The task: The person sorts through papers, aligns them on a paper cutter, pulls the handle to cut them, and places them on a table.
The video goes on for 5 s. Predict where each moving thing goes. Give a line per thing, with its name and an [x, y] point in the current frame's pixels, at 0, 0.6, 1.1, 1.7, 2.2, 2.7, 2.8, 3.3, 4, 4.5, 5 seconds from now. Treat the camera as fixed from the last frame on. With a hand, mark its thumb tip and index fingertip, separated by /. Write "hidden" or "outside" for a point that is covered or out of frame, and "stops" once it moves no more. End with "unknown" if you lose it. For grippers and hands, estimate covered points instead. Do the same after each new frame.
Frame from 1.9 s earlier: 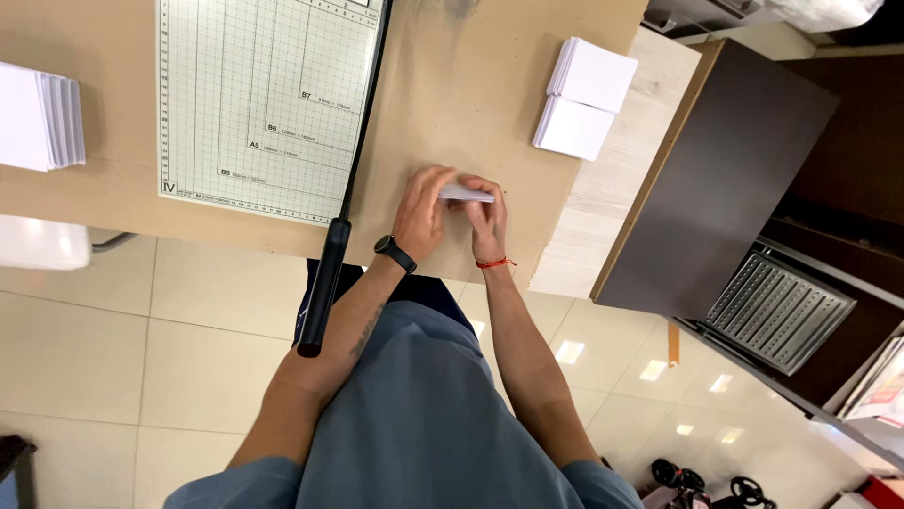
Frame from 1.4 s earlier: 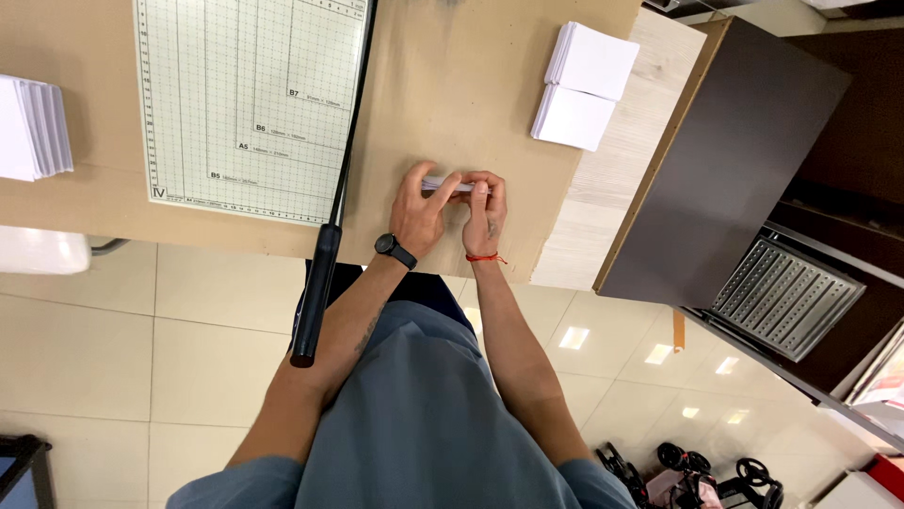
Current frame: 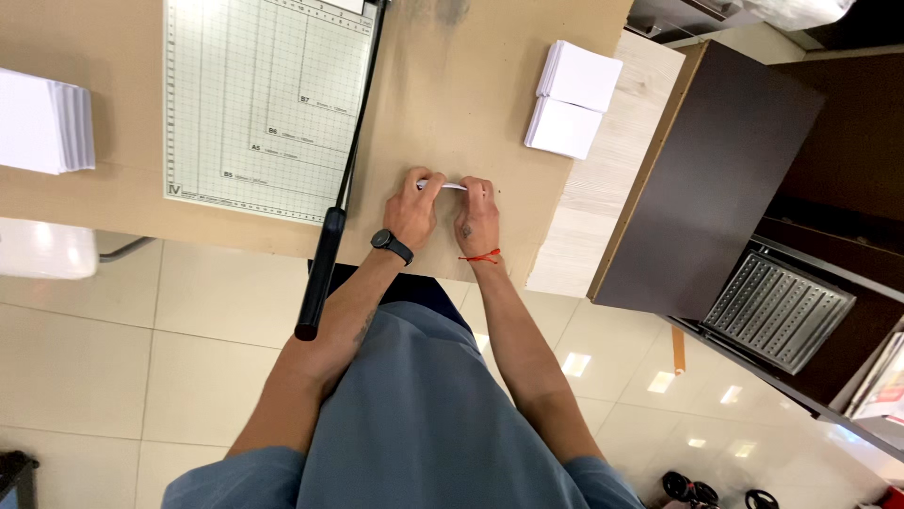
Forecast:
small stack of cut white paper: [444, 185] [442, 188] [455, 198] [487, 208] [524, 183] [536, 178] [537, 178] [545, 171] [544, 157] stops
left hand: [432, 192]/[448, 178] [425, 201]/[442, 182] [444, 191]/[439, 192] [480, 200]/[471, 206] [511, 182]/[509, 177] [523, 173]/[523, 170] [525, 172]/[525, 169] [532, 174]/[517, 177] [457, 262]/[433, 268] [338, 259]/[290, 263] [137, 195]/[132, 238]
right hand: [468, 191]/[460, 182] [468, 203]/[457, 187] [481, 202]/[487, 200] [516, 211]/[514, 210] [546, 191]/[551, 186] [555, 183]/[561, 181] [554, 181]/[560, 180] [571, 187]/[577, 200] [454, 263]/[482, 290] [347, 242]/[353, 270] [169, 199]/[188, 233]

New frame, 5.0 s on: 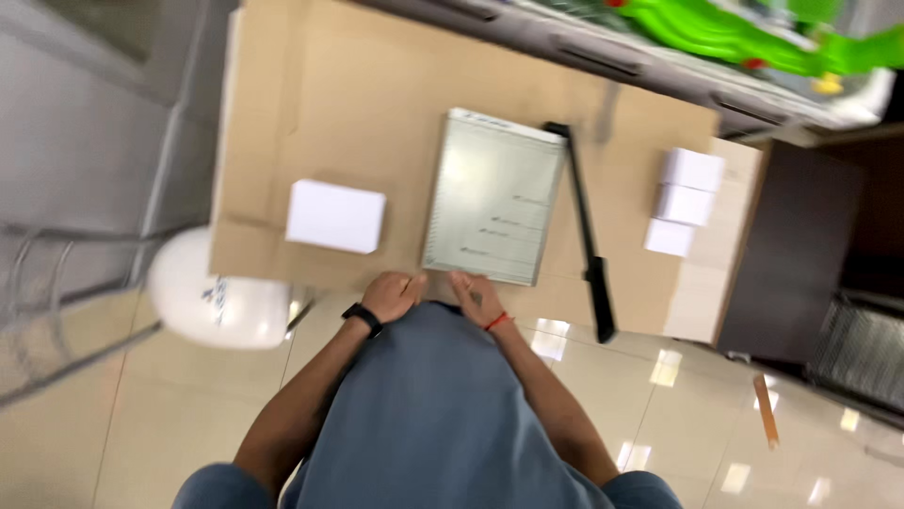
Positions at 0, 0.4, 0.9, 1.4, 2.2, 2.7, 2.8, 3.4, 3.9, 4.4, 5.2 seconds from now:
left hand: [423, 272]/[411, 304] [335, 267]/[334, 245] [304, 252]/[278, 221] [305, 252]/[284, 223] [296, 252]/[280, 221] [300, 251]/[284, 221] [300, 251]/[284, 222] [305, 246]/[301, 224] [300, 251]/[281, 218] [303, 249]/[287, 225] [301, 239]/[286, 225]
right hand: [450, 273]/[458, 297] [360, 236]/[372, 239] [336, 237]/[327, 206] [337, 240]/[327, 205] [312, 217]/[324, 204] [312, 215]/[332, 204] [311, 215]/[332, 205] [306, 231]/[327, 208] [315, 220]/[325, 200] [311, 215]/[328, 201] [311, 223]/[326, 198]

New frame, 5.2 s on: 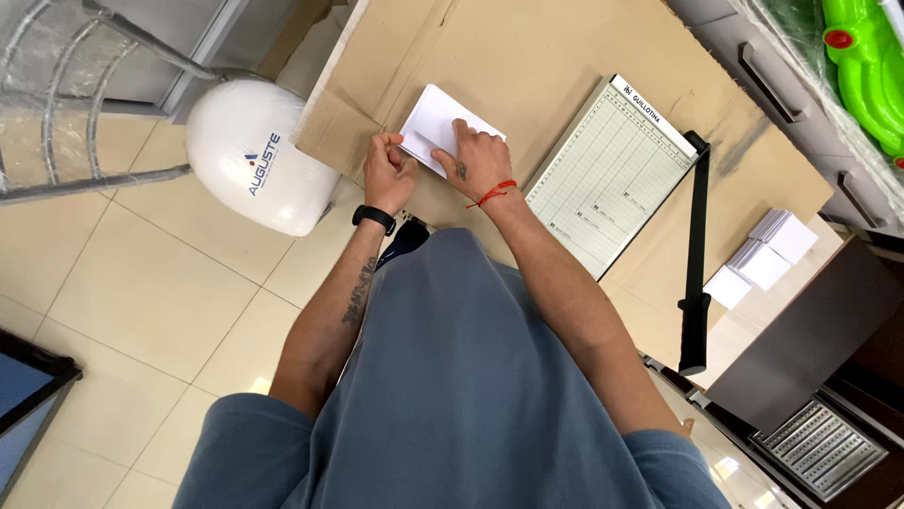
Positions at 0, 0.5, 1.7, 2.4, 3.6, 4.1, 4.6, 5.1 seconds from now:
white paper sheets: [445, 124] [443, 124] [439, 125] [438, 129] [557, 189] [576, 215] [583, 220] [574, 224]
left hand: [409, 161]/[399, 141] [415, 151]/[404, 135] [429, 155]/[433, 158] [399, 132]/[419, 151] [514, 181]/[517, 181] [544, 196]/[553, 193] [557, 195]/[555, 203] [561, 186]/[564, 186]
right hand: [434, 153]/[457, 131] [432, 172]/[454, 128] [438, 177]/[452, 128] [438, 187]/[451, 134] [585, 208]/[588, 204] [608, 238]/[612, 229] [605, 240]/[605, 237] [590, 248]/[587, 248]

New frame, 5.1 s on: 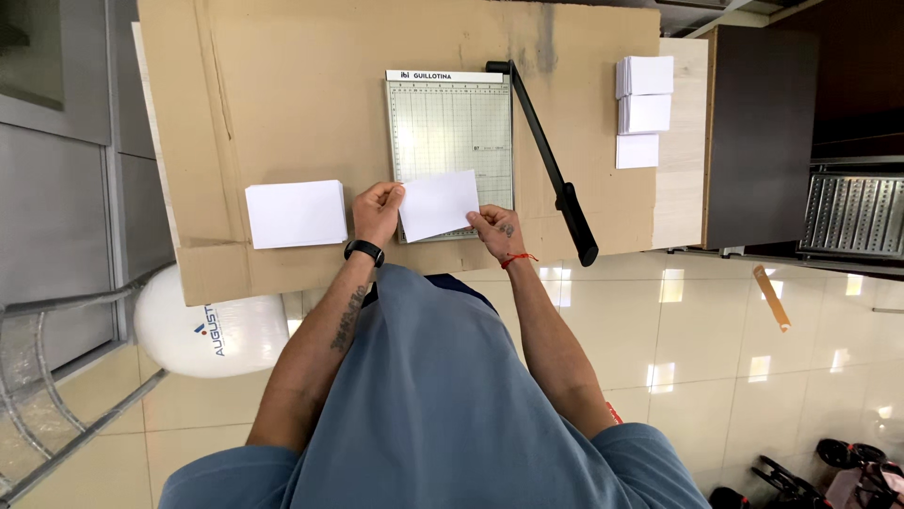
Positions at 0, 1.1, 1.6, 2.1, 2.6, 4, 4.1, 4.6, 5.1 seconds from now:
white paper sheets: [438, 205] [504, 134] [515, 135] [518, 138] [520, 132] [510, 134] [510, 133] [503, 178] [555, 114]
black paper cutter blade handle: [568, 201] [568, 201] [568, 201] [568, 201] [568, 201] [599, 175] [580, 182] stops
left hand: [399, 186]/[404, 183] [478, 148]/[479, 139] [520, 134]/[521, 114] [522, 132]/[521, 111] [520, 133]/[519, 112] [524, 133]/[523, 108] [525, 131]/[524, 107] [534, 188]/[533, 165] [531, 206]/[522, 178]
right hand: [468, 213]/[467, 215] [546, 143]/[543, 146] [551, 137]/[548, 140] [551, 137]/[550, 142] [577, 142]/[562, 157] [584, 265]/[572, 246] [556, 245]/[555, 235] [523, 188]/[527, 192] [589, 129]/[584, 132]

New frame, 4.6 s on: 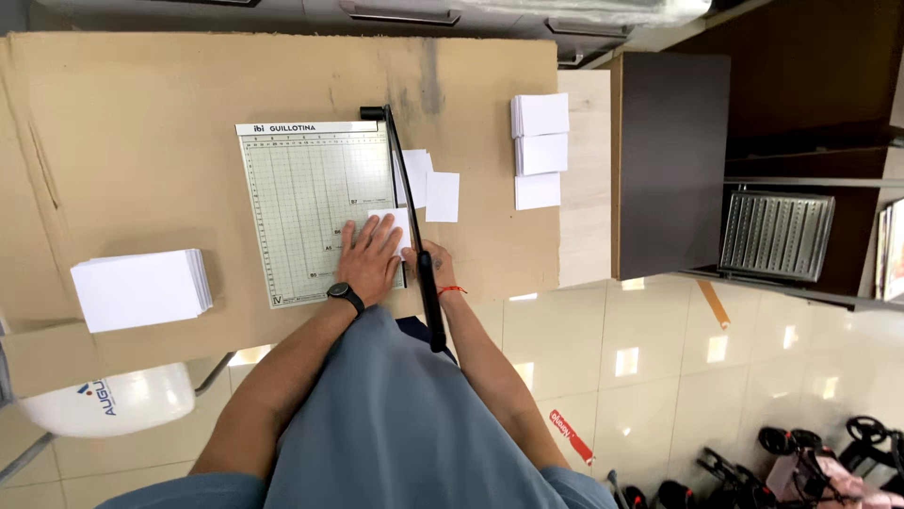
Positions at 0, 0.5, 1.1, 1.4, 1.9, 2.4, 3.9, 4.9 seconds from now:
white paper sheets: [391, 226] [436, 160] [422, 171] stops
left hand: [401, 253]/[401, 227] [399, 273]/[387, 242] [385, 288]/[377, 262] [343, 316]/[340, 309] [98, 369]/[73, 352] [87, 365]/[44, 342] [62, 355]/[28, 349] [77, 350]/[71, 351]
right hand: [400, 246]/[407, 248] [452, 192]/[450, 193] [405, 273]/[407, 278] [313, 303]/[319, 302] [100, 342]/[108, 327] [134, 336]/[106, 309] [116, 337]/[99, 305] [121, 329]/[100, 304]

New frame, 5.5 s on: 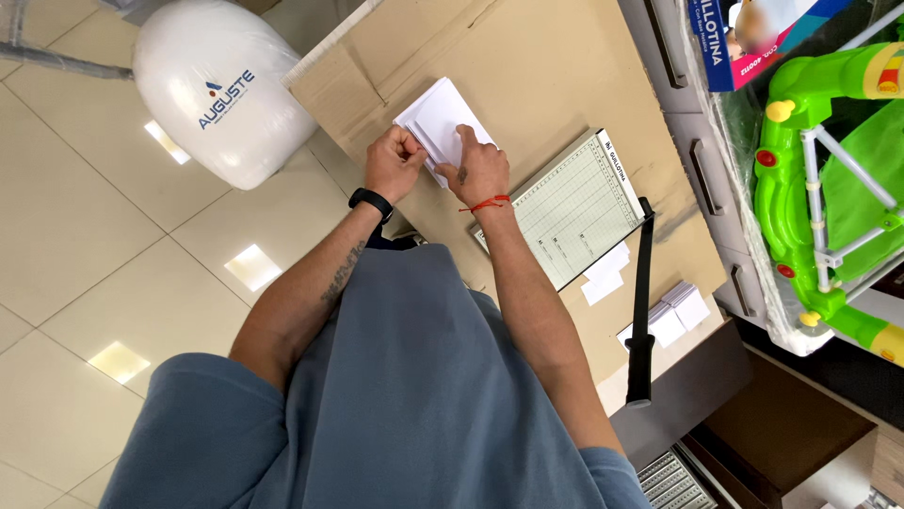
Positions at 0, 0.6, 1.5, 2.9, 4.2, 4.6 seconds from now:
white paper sheets: [442, 123] [444, 122] [443, 122] [571, 246] [565, 266] [575, 259]
left hand: [421, 151]/[413, 151] [424, 153]/[414, 151] [395, 134]/[400, 120] [541, 218]/[544, 216] [547, 243]/[539, 252] [551, 260]/[548, 265]
right hand: [437, 168]/[458, 131] [443, 157]/[460, 129] [437, 168]/[457, 129] [583, 271]/[586, 268] [586, 299]/[582, 292] [582, 300]/[575, 291]

